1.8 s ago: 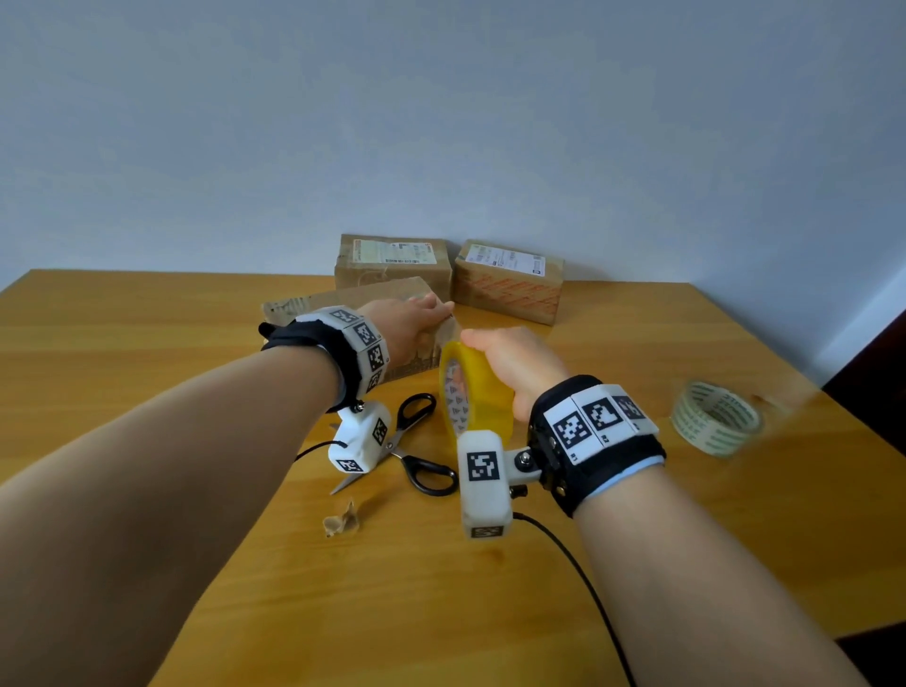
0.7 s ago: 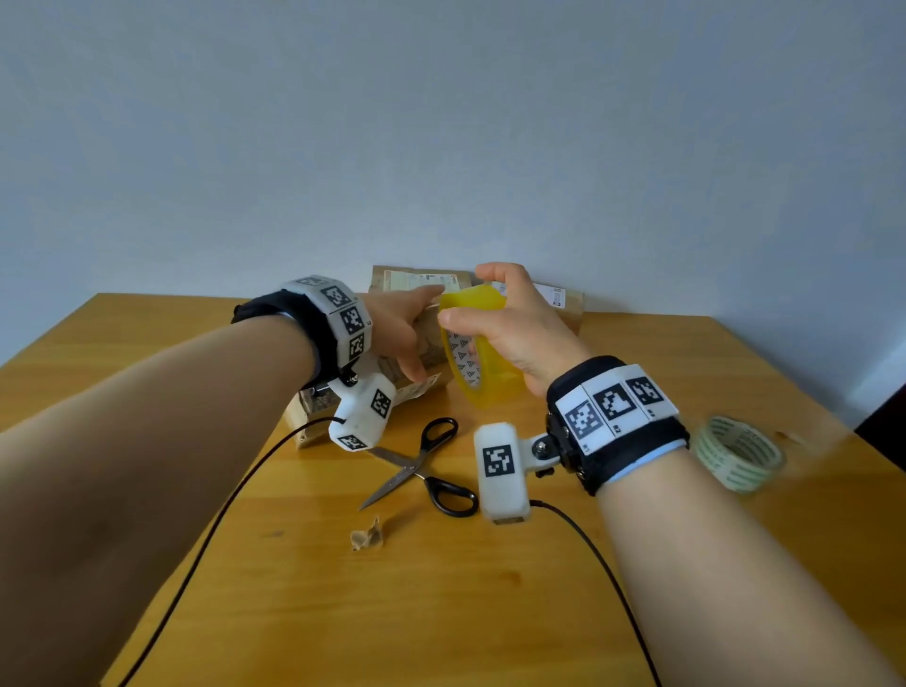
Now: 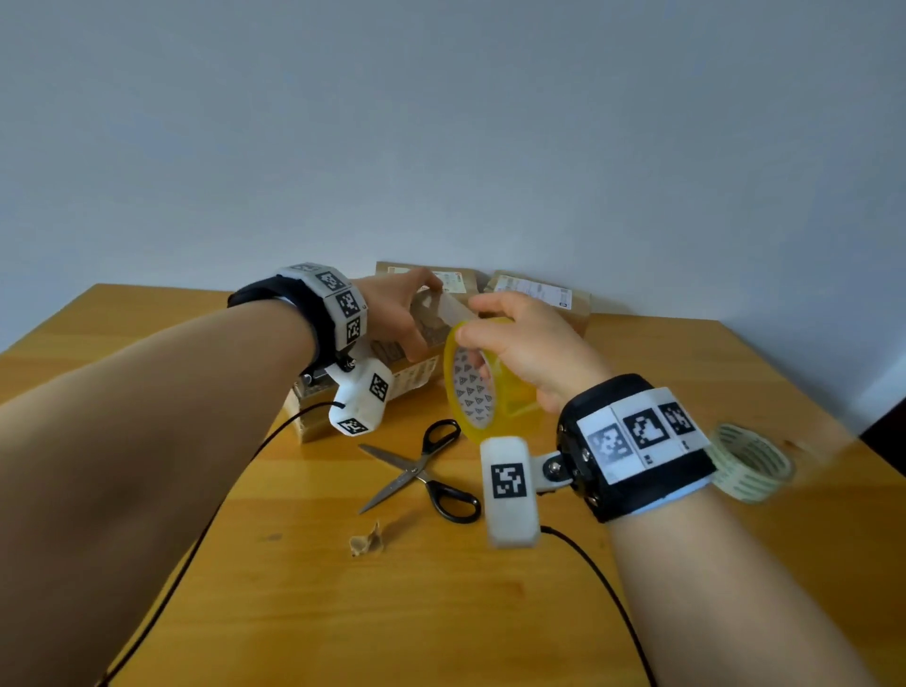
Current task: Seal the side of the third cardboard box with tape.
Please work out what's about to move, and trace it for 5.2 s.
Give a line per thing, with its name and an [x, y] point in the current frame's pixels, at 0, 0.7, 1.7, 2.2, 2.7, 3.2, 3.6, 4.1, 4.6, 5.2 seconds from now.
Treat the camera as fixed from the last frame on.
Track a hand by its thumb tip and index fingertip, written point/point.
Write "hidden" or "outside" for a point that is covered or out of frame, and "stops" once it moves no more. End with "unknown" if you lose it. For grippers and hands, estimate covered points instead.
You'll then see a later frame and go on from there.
yellow tape roll: [486, 382] [465, 401] [412, 409] [403, 406] [387, 401] [384, 392] [381, 390] [366, 393] [315, 408] [323, 413]
long cardboard box: [394, 363] [381, 368] [388, 341] [385, 311] stops
black-handled scissors: [422, 470] [422, 470] [422, 470] [422, 470] [468, 475] [490, 429] [487, 377] [451, 357] [446, 374] [430, 414]
left hand: [421, 360]/[439, 288] [419, 342]/[431, 298] [407, 321]/[377, 333] [407, 342]/[401, 362] [406, 346]/[399, 347] [408, 338]/[408, 350] [415, 329]/[399, 346] [401, 334]/[386, 352] [378, 343]/[368, 342] [385, 342]/[362, 342]
right hand: [458, 335]/[464, 299] [432, 364]/[438, 330] [407, 380]/[413, 389] [452, 434]/[427, 421] [485, 478]/[482, 444] [521, 466]/[500, 445] [474, 378]/[490, 391] [445, 362]/[453, 365] [444, 386]/[449, 383] [472, 327]/[464, 339]

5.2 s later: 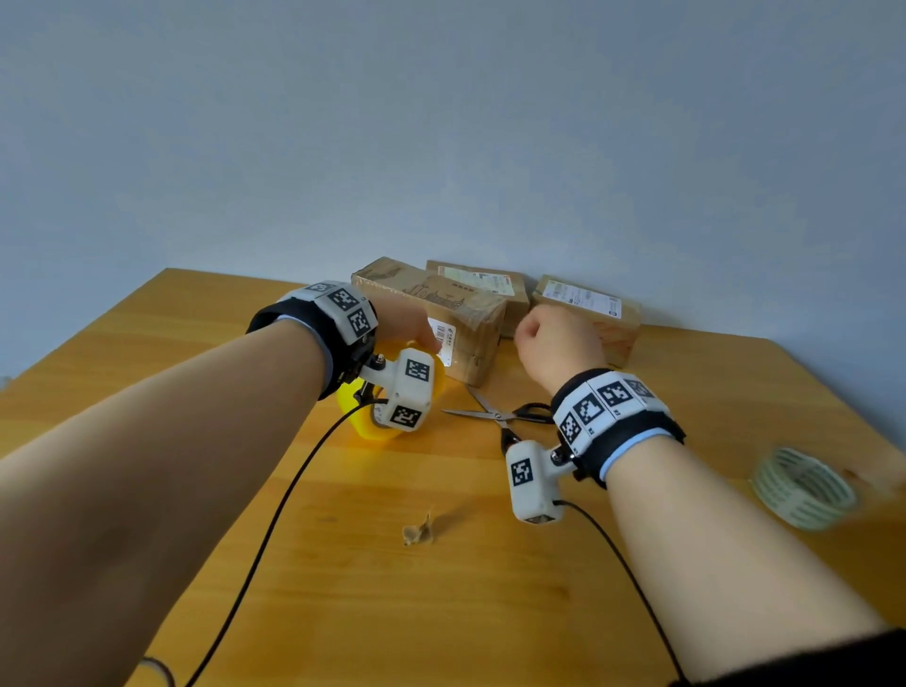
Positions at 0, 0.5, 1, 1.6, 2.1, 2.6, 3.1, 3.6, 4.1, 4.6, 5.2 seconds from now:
yellow tape roll: [379, 404] [378, 396] [372, 405] [364, 439] [345, 423] [397, 392] [491, 342] [541, 362] [598, 465] [573, 466] [573, 458]
long cardboard box: [432, 309] [419, 308] [423, 313] [440, 377] [419, 370] [471, 406] [505, 424] [505, 424] [533, 397] [532, 379] [514, 373]
black-handled scissors: [503, 416] [503, 416] [503, 416] [516, 421] [547, 434] [592, 453] [666, 485] stops
left hand: [443, 339]/[418, 338] [438, 332]/[412, 337] [432, 348]/[413, 350] [424, 375]/[421, 393] [383, 369]/[377, 364] [427, 326]/[412, 338] [427, 253]/[417, 270] [510, 327]/[480, 336] [519, 304]/[477, 317] [494, 317]/[480, 320] [499, 338]/[481, 334]
right hand: [525, 330]/[517, 341] [466, 308]/[465, 321] [480, 341]/[453, 316] [531, 431]/[520, 427] [447, 381]/[430, 347] [443, 301]/[452, 354] [471, 327]/[468, 344] [534, 321]/[521, 344] [565, 372]/[567, 427] [542, 394]/[549, 419] [541, 391]/[557, 431]

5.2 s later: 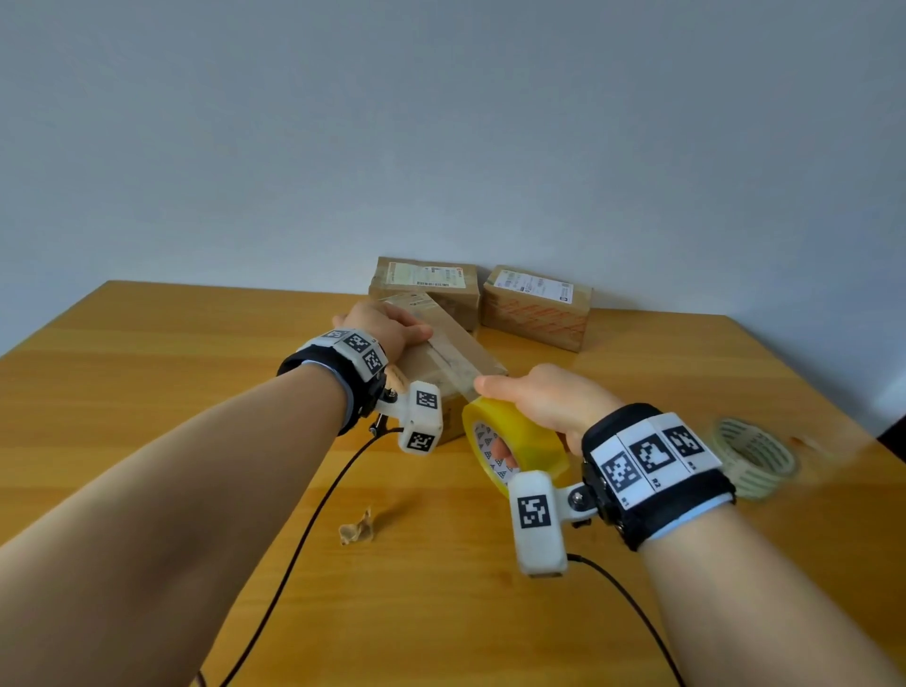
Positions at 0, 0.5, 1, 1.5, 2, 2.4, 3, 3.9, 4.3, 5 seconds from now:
yellow tape roll: [511, 445] [510, 446] [507, 442] [499, 380] [454, 243] [443, 179] [441, 250] [447, 335] [442, 287] [402, 322]
long cardboard box: [442, 363] [439, 363] [437, 369] [423, 368] [413, 359] [400, 348] [365, 346] [375, 325] [396, 344] [401, 415]
left hand: [443, 330]/[425, 328] [401, 307]/[405, 298] [451, 406]/[472, 347] [451, 333]/[482, 315] [404, 301]/[428, 242] [411, 306]/[410, 225] [376, 293]/[394, 237] [381, 263]/[389, 218] [379, 233]/[415, 207] [372, 352]/[395, 338]
right hand: [475, 380]/[497, 418] [474, 382]/[498, 416] [476, 379]/[491, 426] [482, 315]/[468, 347] [465, 153]/[431, 217] [457, 105]/[421, 144] [444, 157]/[420, 201] [448, 273]/[429, 297] [462, 226]/[433, 244] [411, 285]/[393, 314]

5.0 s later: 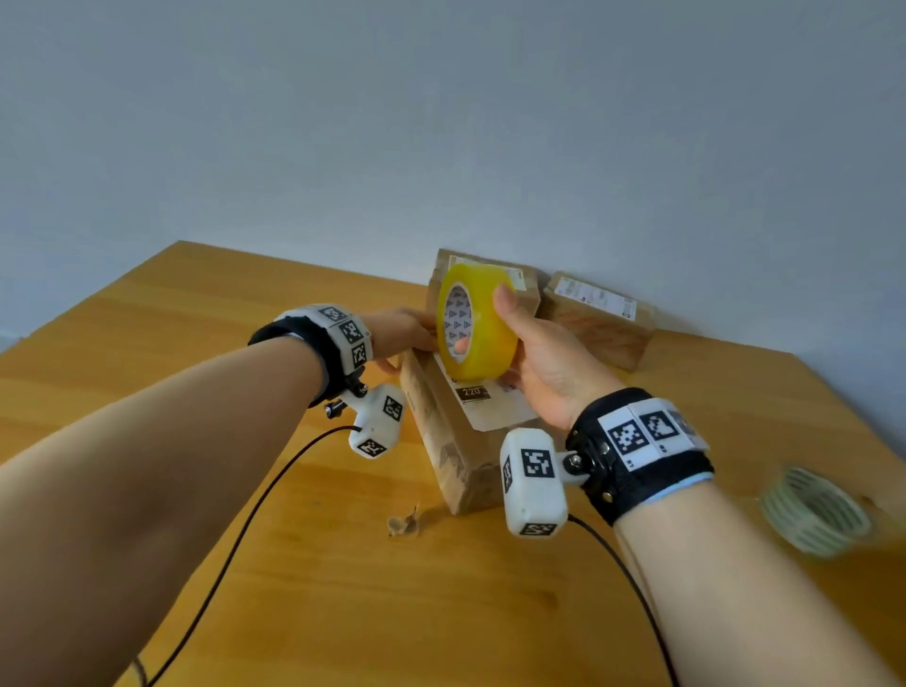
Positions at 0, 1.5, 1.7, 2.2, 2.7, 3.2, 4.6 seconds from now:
yellow tape roll: [476, 322] [523, 356] [542, 381] [566, 443] [565, 440] [551, 522] [530, 217]
long cardboard box: [467, 418] [481, 408] [480, 408] [479, 395] [480, 409] [489, 379] [483, 346]
left hand: [432, 346]/[455, 334] [462, 377]/[487, 335] [462, 375]/[485, 331] [471, 365]/[500, 342] [499, 445]/[531, 410] [489, 412]/[517, 361] [486, 301]/[508, 262]
right hand: [493, 285]/[466, 312] [535, 318]/[504, 360] [556, 320]/[526, 363] [564, 354]/[538, 397] [570, 358]/[537, 401] [546, 438]/[526, 467] [571, 115]/[511, 184]

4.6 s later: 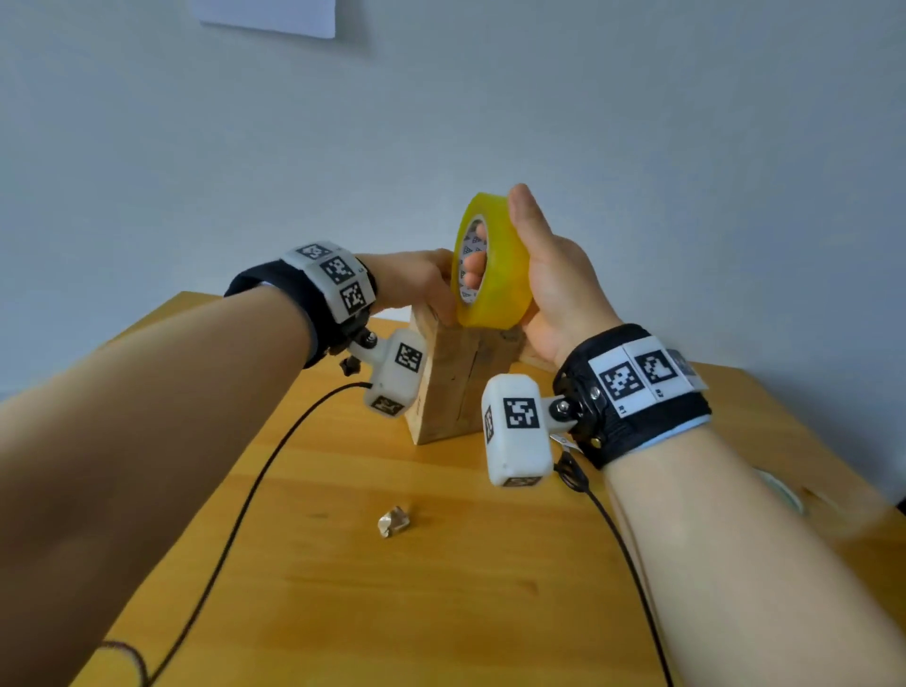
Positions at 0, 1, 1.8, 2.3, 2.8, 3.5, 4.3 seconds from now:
yellow tape roll: [491, 262] [503, 335] [470, 352] [518, 401] [518, 400] [538, 431] [517, 404]
long cardboard box: [462, 365] [465, 384] [463, 436] [473, 436] [476, 440] [478, 440] [471, 433]
left hand: [461, 329]/[478, 297] [442, 312]/[454, 293] [442, 393]/[447, 335] [450, 395]/[453, 346] [482, 422]/[485, 367] [483, 430]/[484, 379] [490, 465]/[487, 385]
right hand: [514, 190]/[476, 238] [509, 270]/[489, 304] [476, 298]/[456, 340] [505, 339]/[495, 365] [514, 326]/[495, 371] [534, 356]/[520, 391] [536, 337]/[518, 364]

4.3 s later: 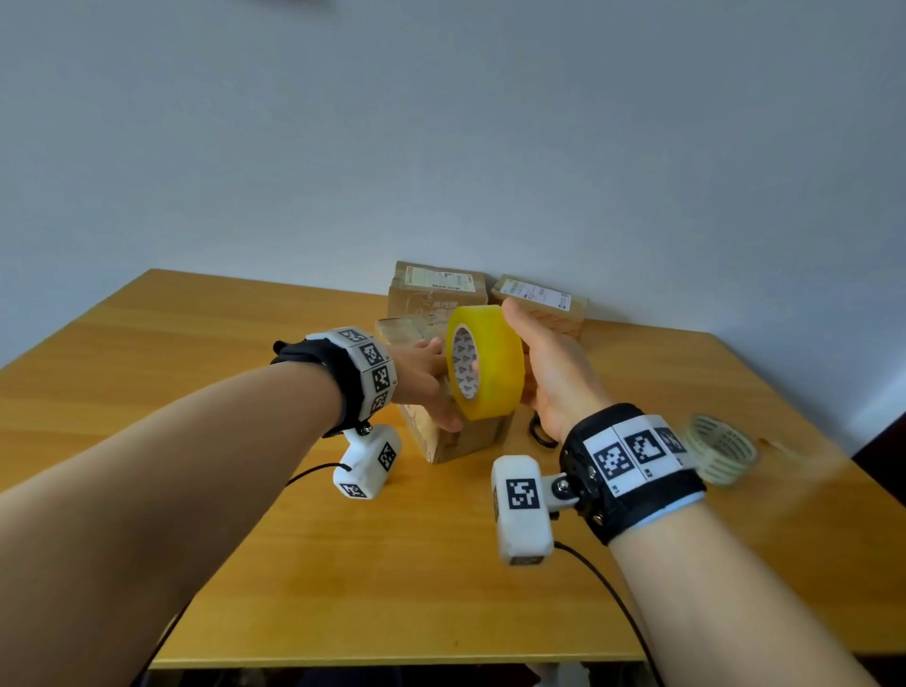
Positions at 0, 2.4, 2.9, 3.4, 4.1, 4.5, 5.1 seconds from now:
yellow tape roll: [484, 361] [458, 322] [446, 317] [435, 311] [434, 313] [431, 309] [439, 286]
long cardboard box: [442, 392] [431, 426] stops
black-handled scissors: [541, 428] [532, 400] [548, 419] [531, 396] [538, 381] [504, 390] [514, 399]
left hand: [462, 423]/[459, 349] [424, 359]/[434, 335] unknown
right hand: [499, 294]/[485, 323] [540, 399]/[534, 395] [553, 431]/[562, 422] [524, 439]/[532, 393] [537, 420]/[546, 379] [496, 417]/[506, 387] [508, 409]/[516, 394]

